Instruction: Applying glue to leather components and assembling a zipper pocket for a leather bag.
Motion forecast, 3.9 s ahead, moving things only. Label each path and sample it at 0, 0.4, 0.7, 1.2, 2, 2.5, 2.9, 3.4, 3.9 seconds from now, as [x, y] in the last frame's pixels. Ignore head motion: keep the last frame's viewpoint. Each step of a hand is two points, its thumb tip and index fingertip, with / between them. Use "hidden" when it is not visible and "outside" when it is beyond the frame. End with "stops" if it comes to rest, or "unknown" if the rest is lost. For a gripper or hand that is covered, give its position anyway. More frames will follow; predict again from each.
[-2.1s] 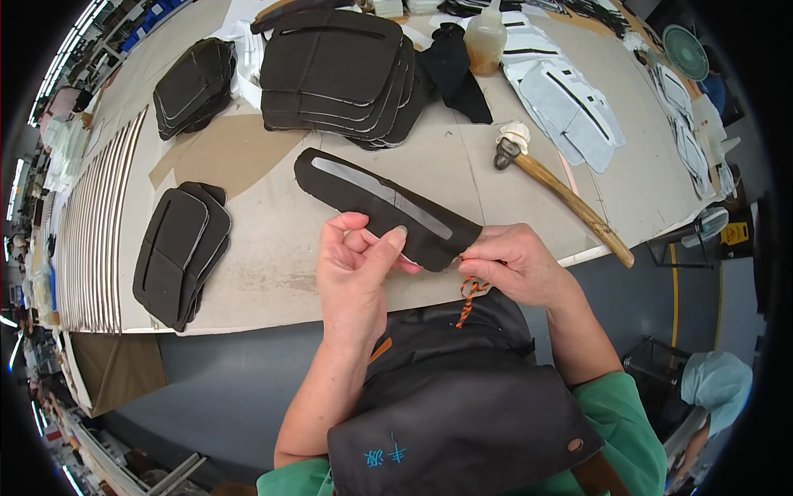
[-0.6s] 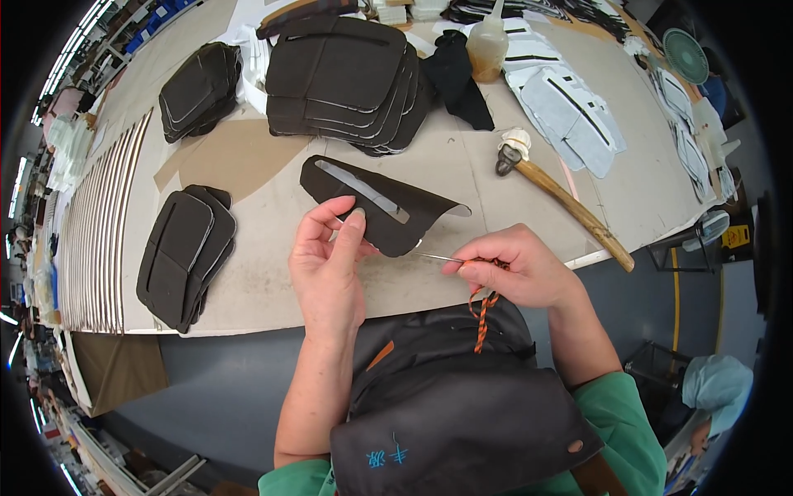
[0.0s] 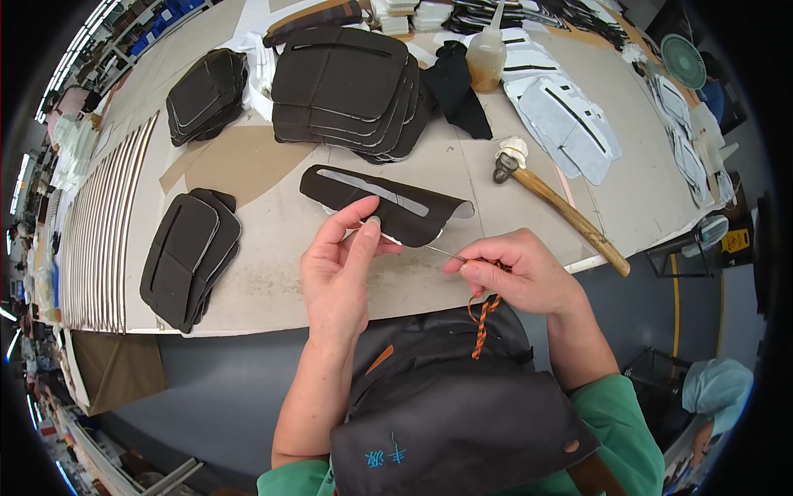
left hand: [371, 225]/[371, 200] [396, 242]/[387, 206] [399, 240]/[386, 209] [393, 240]/[393, 212] [396, 205]/[383, 204] [402, 225]/[389, 208] [395, 231]/[390, 212] [395, 237]/[393, 218] [385, 230]/[378, 208]
right hand: [463, 271]/[448, 270] [461, 258]/[442, 262] [462, 259]/[444, 266] [465, 255]/[446, 266] [451, 256]/[435, 268] [453, 256]/[439, 258] [451, 252]/[449, 243] [458, 251]/[456, 239] [467, 265]/[456, 254]

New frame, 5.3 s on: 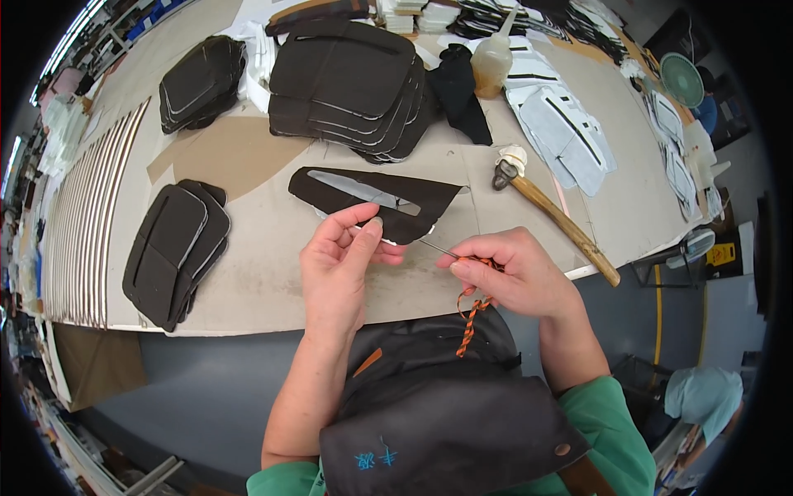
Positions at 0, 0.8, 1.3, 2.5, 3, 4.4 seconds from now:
dark leather pocket panel with zipper slot and white lining: [378, 201] [374, 189] [374, 194] [384, 199] [390, 203] [397, 202]
metal awl with orange braided cord: [463, 259] [439, 238] [444, 244] [449, 254] [471, 267] [458, 262]
left hand: [377, 222]/[378, 207] [348, 204]/[354, 192] [361, 210]/[358, 189] [356, 212]/[356, 192] [381, 227]/[372, 200] [384, 225]/[385, 206]
right hand: [455, 267]/[442, 265] [445, 251]/[452, 264] [427, 246]/[430, 243] [448, 270]/[430, 260] [470, 275]/[452, 280] [458, 266]/[450, 254]

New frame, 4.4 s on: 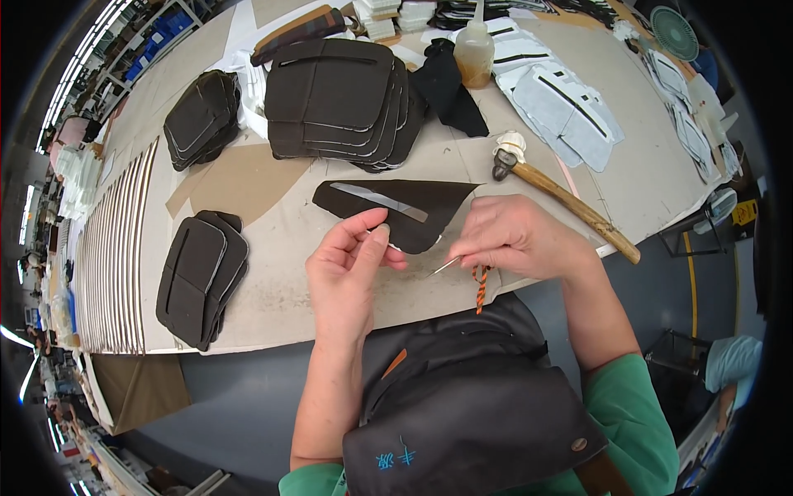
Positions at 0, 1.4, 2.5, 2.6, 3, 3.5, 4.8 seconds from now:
dark leather pocket panel with zipper slot and white lining: [394, 208] [382, 200] [366, 198] [364, 200] [344, 191] [384, 206] [399, 222]
metal awl with orange braided cord: [461, 259] [425, 219] [403, 212] [403, 210] [405, 215] [443, 215] [497, 248]
left hand: [384, 232]/[383, 213] [390, 234]/[373, 183] [384, 217]/[374, 178] [387, 215]/[376, 177] [388, 234]/[383, 189] [395, 239]/[391, 226] [412, 265]/[417, 257]
right hand: [461, 263]/[453, 252] [417, 230]/[414, 220] [409, 218]/[403, 204] [409, 215]/[402, 201] [406, 216]/[398, 204] [431, 227]/[429, 219] [479, 270]/[474, 260]

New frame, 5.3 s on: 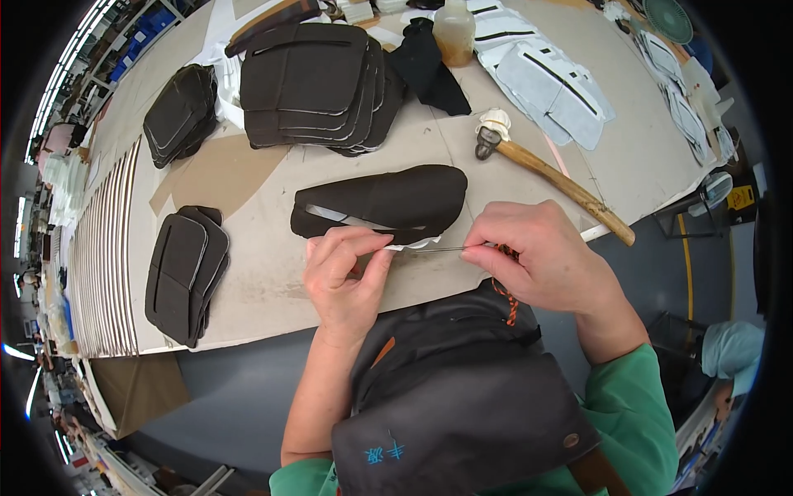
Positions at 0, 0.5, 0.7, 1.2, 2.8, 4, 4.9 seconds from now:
metal awl with orange braided cord: [476, 249] [470, 239] [468, 235] [470, 213] [474, 212] [477, 218] [475, 210]
left hand: [383, 249]/[384, 243] [390, 249]/[388, 241] [390, 250]/[389, 242] [392, 252]/[393, 243] [402, 256]/[399, 247] [400, 253]/[396, 247] [406, 261]/[405, 253]
right hand: [471, 253]/[479, 253] [447, 248]/[459, 244] [445, 244]/[455, 239] [448, 237]/[453, 227] [452, 239]/[457, 228] stops

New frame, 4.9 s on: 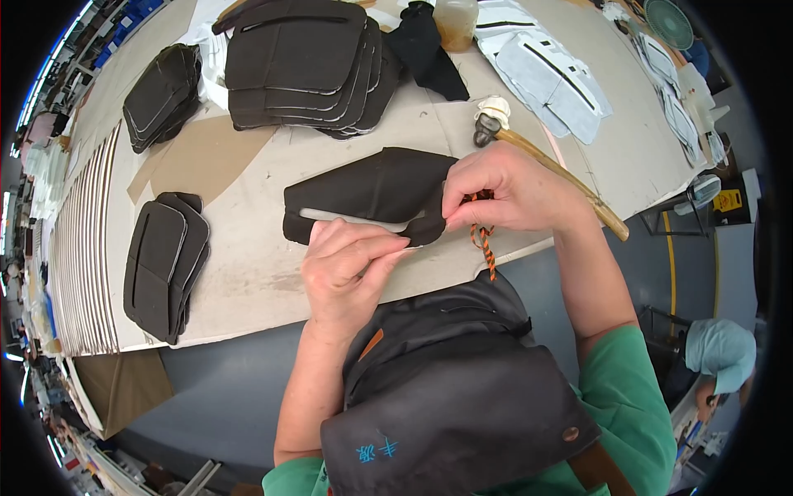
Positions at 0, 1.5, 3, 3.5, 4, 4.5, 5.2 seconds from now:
dark leather pocket panel with zipper slot and white lining: [372, 196] [360, 192] [344, 189] [344, 190] [344, 189] [346, 188] [351, 190]
metal awl with orange braided cord: [476, 198] [444, 205] [414, 224] [410, 236] [408, 235] [415, 233] [427, 214]
left hand: [401, 251]/[401, 241] [367, 231]/[353, 219] [379, 244]/[370, 239] [373, 255]/[365, 239] [372, 251]/[363, 247] [373, 254]/[367, 248] [379, 241]/[374, 240]
right hand: [453, 224]/[456, 214] [404, 223]/[404, 224] [389, 236]/[397, 229] [394, 243]/[398, 236] [391, 244]/[396, 234] [399, 242]/[396, 232] [395, 224]/[395, 222]

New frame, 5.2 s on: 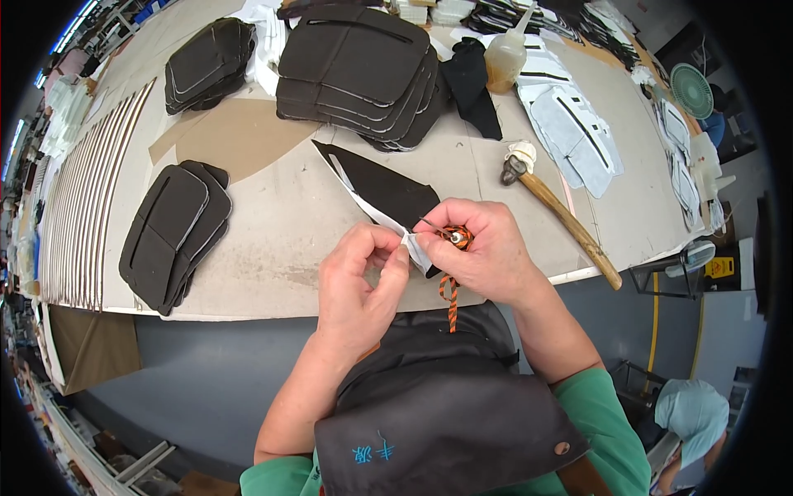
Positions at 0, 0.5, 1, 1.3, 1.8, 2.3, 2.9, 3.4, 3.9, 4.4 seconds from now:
metal awl with orange braided cord: [452, 236] [455, 240] [449, 239] [458, 243] [446, 241] [452, 257] [439, 256] [448, 236] [447, 235] [439, 233]
right hand: [422, 239]/[421, 238] [424, 241]/[421, 239] [429, 249]/[423, 238] [431, 246]/[422, 239] [426, 243]/[418, 238] [415, 280]/[401, 236] [419, 258]/[413, 247] [422, 246]/[420, 240] [416, 249]/[417, 242] [413, 243]/[415, 235]

